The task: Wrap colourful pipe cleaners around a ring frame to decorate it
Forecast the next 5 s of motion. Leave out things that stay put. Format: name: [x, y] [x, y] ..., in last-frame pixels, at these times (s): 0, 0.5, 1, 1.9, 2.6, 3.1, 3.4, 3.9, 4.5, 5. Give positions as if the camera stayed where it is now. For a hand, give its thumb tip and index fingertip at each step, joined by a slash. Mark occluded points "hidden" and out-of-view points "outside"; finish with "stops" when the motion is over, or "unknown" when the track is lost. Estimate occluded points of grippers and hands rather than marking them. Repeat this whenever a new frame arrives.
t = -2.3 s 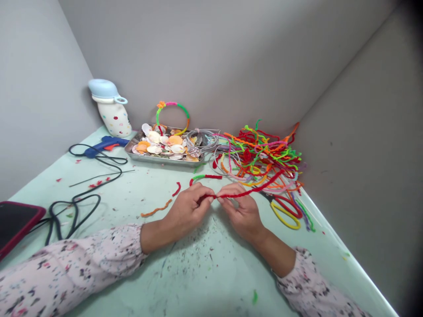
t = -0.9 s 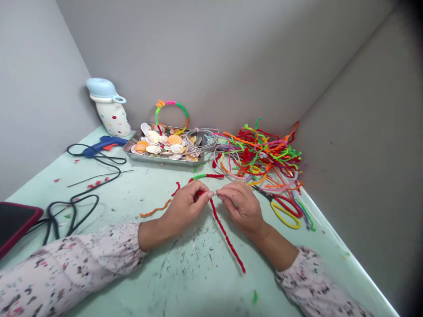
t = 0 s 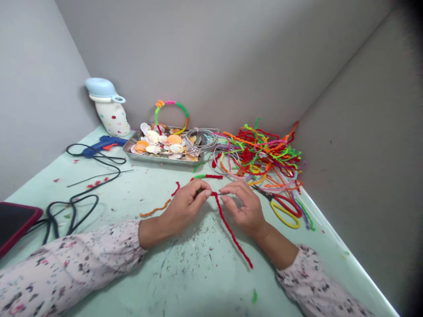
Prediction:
long red pipe cleaner: [231, 233] [225, 229] [227, 210] [217, 190] [222, 177] [227, 178] [231, 176] [243, 184] [250, 212] [249, 201]
left hand: [210, 190]/[210, 196] [211, 192]/[212, 199] [212, 192]/[210, 199] [212, 195]/[212, 200] [214, 201]/[214, 204] [214, 202]/[213, 204] [213, 203]/[211, 205] [212, 200]/[209, 202] [212, 198]/[208, 202] [212, 196]/[207, 201]
right hand: [224, 196]/[220, 193] [220, 199]/[216, 195] [221, 200]/[217, 195] [225, 198]/[221, 206] [220, 195]/[222, 206] [222, 194]/[225, 204] [222, 195]/[223, 204] [218, 201]/[221, 202] [218, 201]/[217, 202] [219, 199]/[216, 198]

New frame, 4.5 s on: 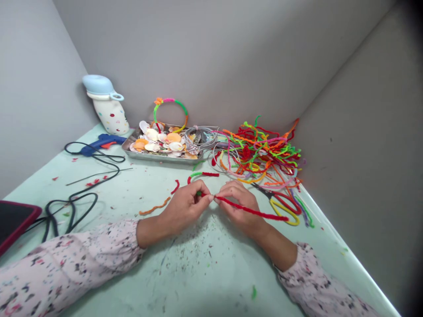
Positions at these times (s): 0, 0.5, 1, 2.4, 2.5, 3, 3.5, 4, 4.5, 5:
long red pipe cleaner: [250, 210] [249, 200] [237, 228] [227, 232] [226, 231] [228, 230] [218, 198] [217, 197] [217, 188] [216, 188]

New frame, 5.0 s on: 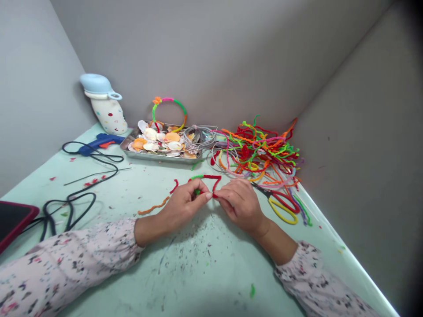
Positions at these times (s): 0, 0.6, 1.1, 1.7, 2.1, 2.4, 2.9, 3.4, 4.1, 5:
long red pipe cleaner: [215, 188] [215, 187] [213, 187] [209, 176] [222, 176] [219, 170] [234, 173] [231, 176] [222, 171] [225, 173]
left hand: [211, 194]/[206, 199] [210, 192]/[206, 196] [212, 201]/[211, 201] [211, 201]/[210, 202] [212, 201]/[210, 202] [212, 200]/[210, 201] [213, 202]/[214, 202] [212, 199]/[216, 200] [210, 195]/[210, 197] [210, 194]/[212, 196]
right hand: [219, 198]/[214, 196] [220, 197]/[221, 194] [219, 202]/[213, 194] [218, 201]/[217, 190] [218, 200]/[219, 191] [219, 199]/[221, 194] [220, 194]/[226, 189] [221, 194]/[225, 190] [218, 195]/[217, 195] [219, 195]/[214, 192]

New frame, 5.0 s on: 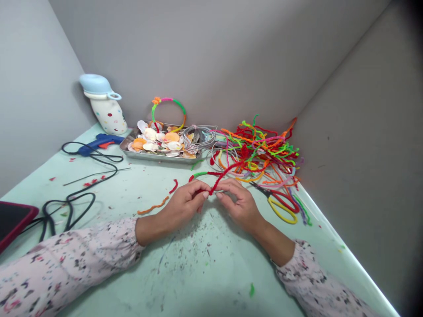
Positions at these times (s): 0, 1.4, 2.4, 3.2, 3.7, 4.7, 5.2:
ring frame partly wrapped in red and green: [211, 182] [212, 182] [210, 183] [210, 183] [209, 175] [222, 180] [221, 181]
long red pipe cleaner: [224, 173] [223, 222] [215, 220] [212, 215] [210, 205] [224, 211] [220, 208]
left hand: [209, 194]/[212, 196] [209, 192]/[210, 197] [209, 191]/[208, 196] [208, 190]/[207, 195] [204, 185]/[203, 189] [212, 189]/[208, 196] [213, 189]/[208, 199]
right hand: [218, 194]/[214, 192] [221, 197]/[214, 194] [218, 195]/[216, 193] [223, 193]/[222, 184] [215, 203]/[214, 193] [217, 196]/[214, 191] [218, 193]/[214, 192]

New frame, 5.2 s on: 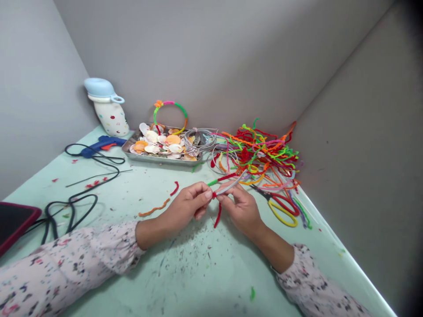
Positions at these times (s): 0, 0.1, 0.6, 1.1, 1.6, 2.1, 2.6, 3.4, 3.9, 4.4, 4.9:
ring frame partly wrapped in red and green: [221, 184] [222, 184] [225, 184] [215, 178] [212, 174] [212, 173] [213, 175] [211, 181] [209, 182] stops
long red pipe cleaner: [220, 210] [220, 209] [219, 207] [216, 201] [213, 202] [215, 173] [221, 172] [214, 175] [212, 175] [215, 174] [216, 173]
right hand: [219, 196]/[215, 195] [220, 195]/[215, 195] [221, 195]/[215, 195] [222, 195]/[222, 201] [218, 196]/[215, 198] [218, 196]/[217, 198] [217, 197]/[220, 202] [219, 191]/[217, 197] stops

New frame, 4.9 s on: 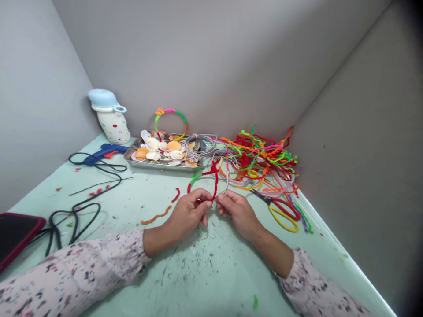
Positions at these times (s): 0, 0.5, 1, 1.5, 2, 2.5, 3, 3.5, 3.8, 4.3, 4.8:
long red pipe cleaner: [217, 180] [218, 178] [220, 182] [213, 183] [223, 199] [226, 225] [226, 225] [223, 224] [228, 218] stops
left hand: [213, 202]/[212, 203] [213, 199]/[213, 200] [214, 198]/[213, 200] [212, 192]/[207, 204] [215, 196]/[208, 204] [214, 201]/[209, 207] [214, 203]/[211, 206] [214, 203]/[211, 206] [212, 201]/[210, 204] stops

